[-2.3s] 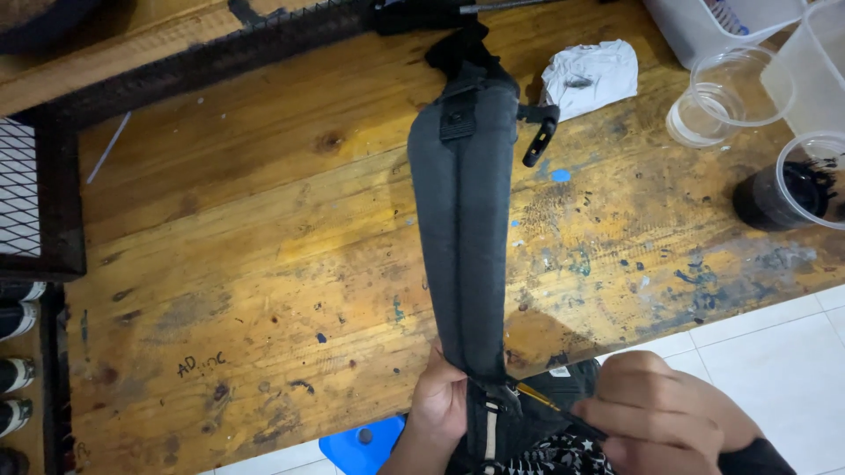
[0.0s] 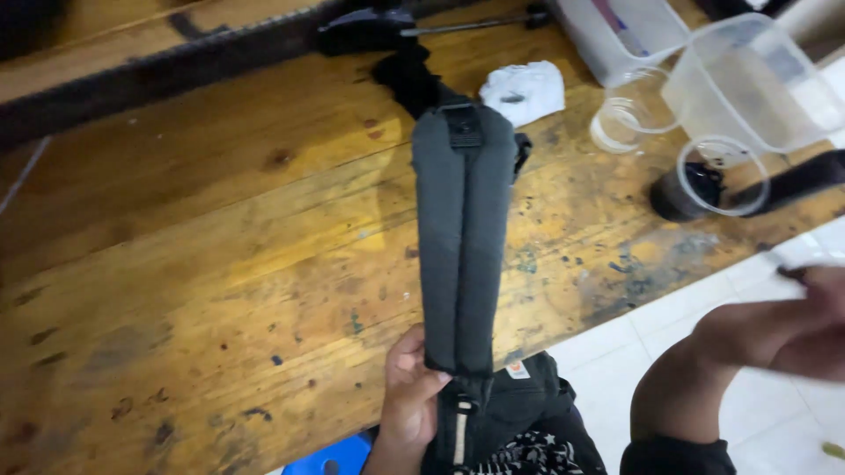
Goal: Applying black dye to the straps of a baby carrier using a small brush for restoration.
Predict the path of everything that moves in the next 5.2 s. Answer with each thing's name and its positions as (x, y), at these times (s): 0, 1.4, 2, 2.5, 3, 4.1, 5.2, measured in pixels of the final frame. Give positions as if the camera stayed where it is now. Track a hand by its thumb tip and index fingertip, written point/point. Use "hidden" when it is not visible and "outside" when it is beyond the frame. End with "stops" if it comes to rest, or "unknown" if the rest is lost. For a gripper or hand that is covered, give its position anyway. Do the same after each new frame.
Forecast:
black baby carrier with padded strap: (459, 270) (503, 279) (506, 281) (504, 282) (503, 283) (492, 283) (486, 283)
thin black paintbrush: (808, 277) (744, 313) (656, 385) (665, 403) (669, 408) (840, 256) (785, 172)
left hand: (450, 373)/(445, 335) (469, 370)/(461, 335) (468, 374)/(466, 338) (470, 373)/(467, 338) (469, 374)/(466, 338) (463, 379)/(457, 341) (462, 370)/(457, 336)
right hand: outside/(792, 289) (784, 313)/(745, 318) (615, 391)/(600, 381) (618, 401)/(599, 388) (625, 408)/(605, 386) outside (768, 164)/(755, 193)

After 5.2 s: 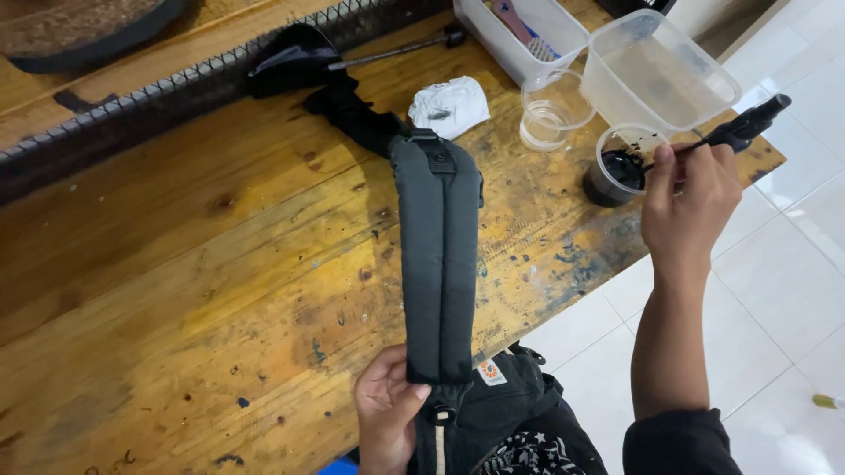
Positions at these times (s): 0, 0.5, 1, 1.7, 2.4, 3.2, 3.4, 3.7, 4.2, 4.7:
thin black paintbrush: (687, 150) (736, 245) (621, 370) (618, 367) (622, 394) (644, 383) (726, 272) (746, 167) (692, 148) (712, 154)
right hand: (671, 145)/(667, 172) (732, 228)/(689, 246) (582, 379)/(557, 369) (582, 372)/(558, 365) (569, 394)/(546, 380) (604, 378)/(581, 364) (721, 290)/(707, 287) (721, 161)/(703, 178) (668, 149)/(663, 171) (698, 152)/(691, 165)

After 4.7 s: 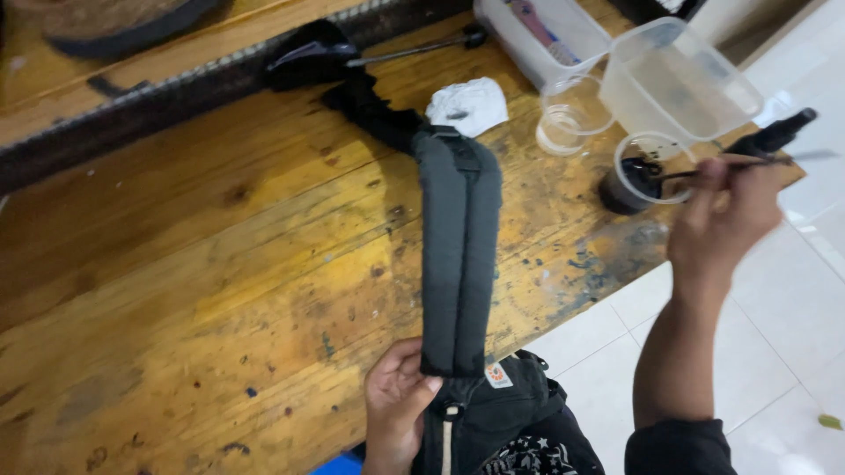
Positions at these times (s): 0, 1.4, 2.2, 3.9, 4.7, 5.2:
thin black paintbrush: (737, 165) (563, 421) (553, 437) (757, 265) (712, 156) (710, 155)
right hand: (722, 163)/(714, 175) (536, 419)/(520, 407) (527, 429)/(510, 413) (783, 268)/(747, 274) (684, 155)/(678, 184) (686, 153)/(679, 181)

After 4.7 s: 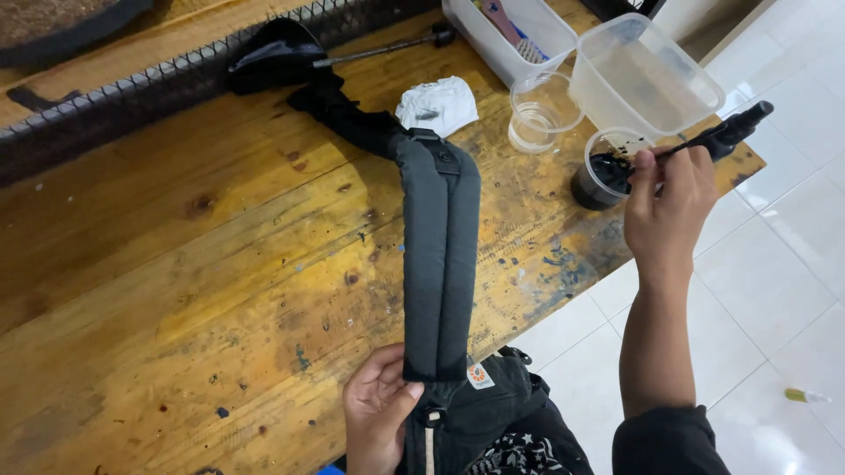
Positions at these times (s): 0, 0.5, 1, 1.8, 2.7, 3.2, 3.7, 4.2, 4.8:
thin black paintbrush: (676, 149) (674, 148) (672, 149) (565, 381) (542, 406) (525, 426) (534, 431) (538, 430) (529, 437)
right hand: (650, 149)/(646, 177) (651, 146)/(646, 174) (650, 147)/(645, 170) (510, 389)/(492, 375) (482, 408)/(475, 390) (464, 421)/(454, 402) (470, 423)/(465, 399) (489, 421)/(480, 405) (476, 427)/(468, 405)

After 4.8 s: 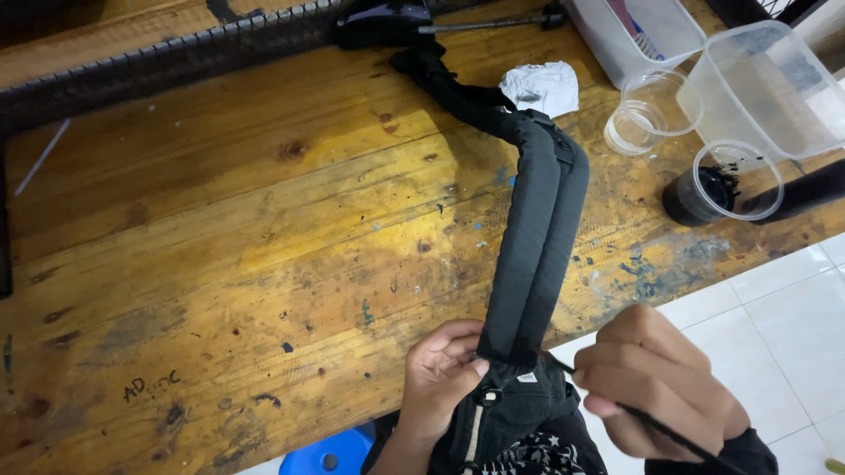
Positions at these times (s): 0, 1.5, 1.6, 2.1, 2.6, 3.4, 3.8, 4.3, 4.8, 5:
thin black paintbrush: (647, 420) (814, 173) (810, 173) (807, 168) (807, 169) (731, 366) (691, 350) (696, 350) (700, 357) (703, 381)
right hand: (589, 399)/(573, 378) (788, 168)/(772, 186) (782, 167)/(767, 184) (776, 166)/(762, 191) (774, 168)/(761, 198) (673, 369)/(634, 353) (639, 348)/(610, 340) (642, 349)/(611, 338) (644, 352)/(614, 339) (634, 373)/(610, 369)

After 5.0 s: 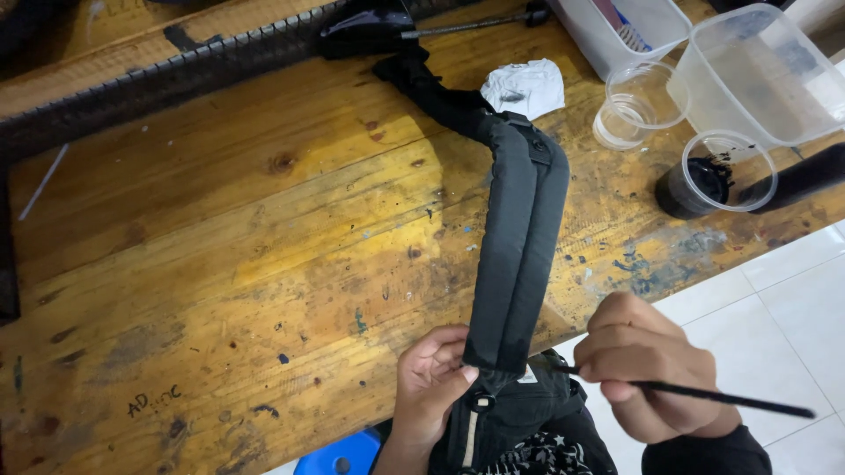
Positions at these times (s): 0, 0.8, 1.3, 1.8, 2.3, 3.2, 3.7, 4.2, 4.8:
black baby carrier with padded strap: (514, 280) (512, 279) (512, 279) (512, 279) (511, 279) (504, 281) (502, 278) (499, 281) (483, 283)
thin black paintbrush: (677, 389) (693, 402) (693, 397) (688, 412) (666, 406) outside (805, 148) (802, 163) (709, 362)
right hand: (608, 382)/(587, 377) (622, 391)/(595, 382) (625, 387)/(596, 380) (624, 396)/(592, 383) (605, 389)/(579, 377) outside/(793, 277) (784, 144)/(771, 167) (807, 153)/(794, 164) (691, 372)/(649, 360)

